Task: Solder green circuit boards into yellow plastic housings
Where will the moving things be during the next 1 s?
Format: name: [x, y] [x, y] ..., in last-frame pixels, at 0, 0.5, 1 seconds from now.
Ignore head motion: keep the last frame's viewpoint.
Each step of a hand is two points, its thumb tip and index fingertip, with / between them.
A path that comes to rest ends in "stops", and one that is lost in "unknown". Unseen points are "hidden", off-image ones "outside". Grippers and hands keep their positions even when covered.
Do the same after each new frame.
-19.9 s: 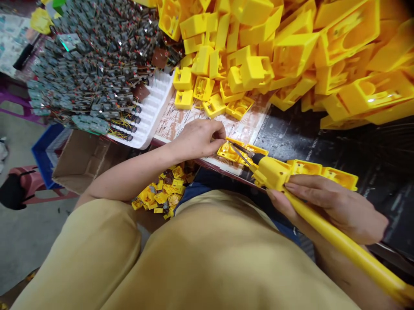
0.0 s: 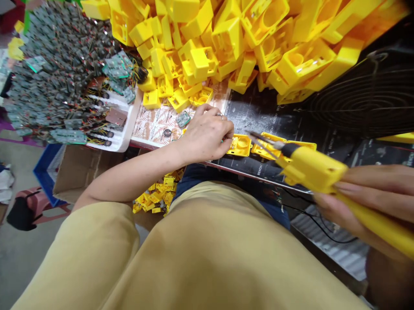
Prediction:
yellow soldering gun: hidden [349, 141] [278, 134]
yellow plastic housing: [239, 146] [241, 145] [220, 149]
yellow plastic housing: [268, 146] [268, 146] [249, 144]
left hand: [228, 137]/[225, 142] [232, 143]/[241, 132] [211, 136]/[214, 124]

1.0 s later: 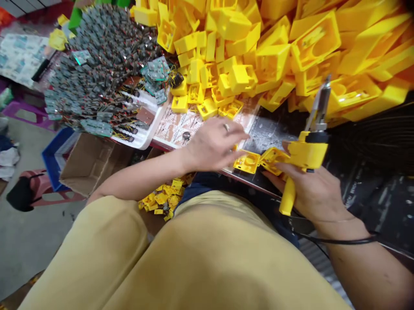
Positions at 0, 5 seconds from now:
left hand: [240, 147]/[242, 135] [261, 147]/[263, 144]

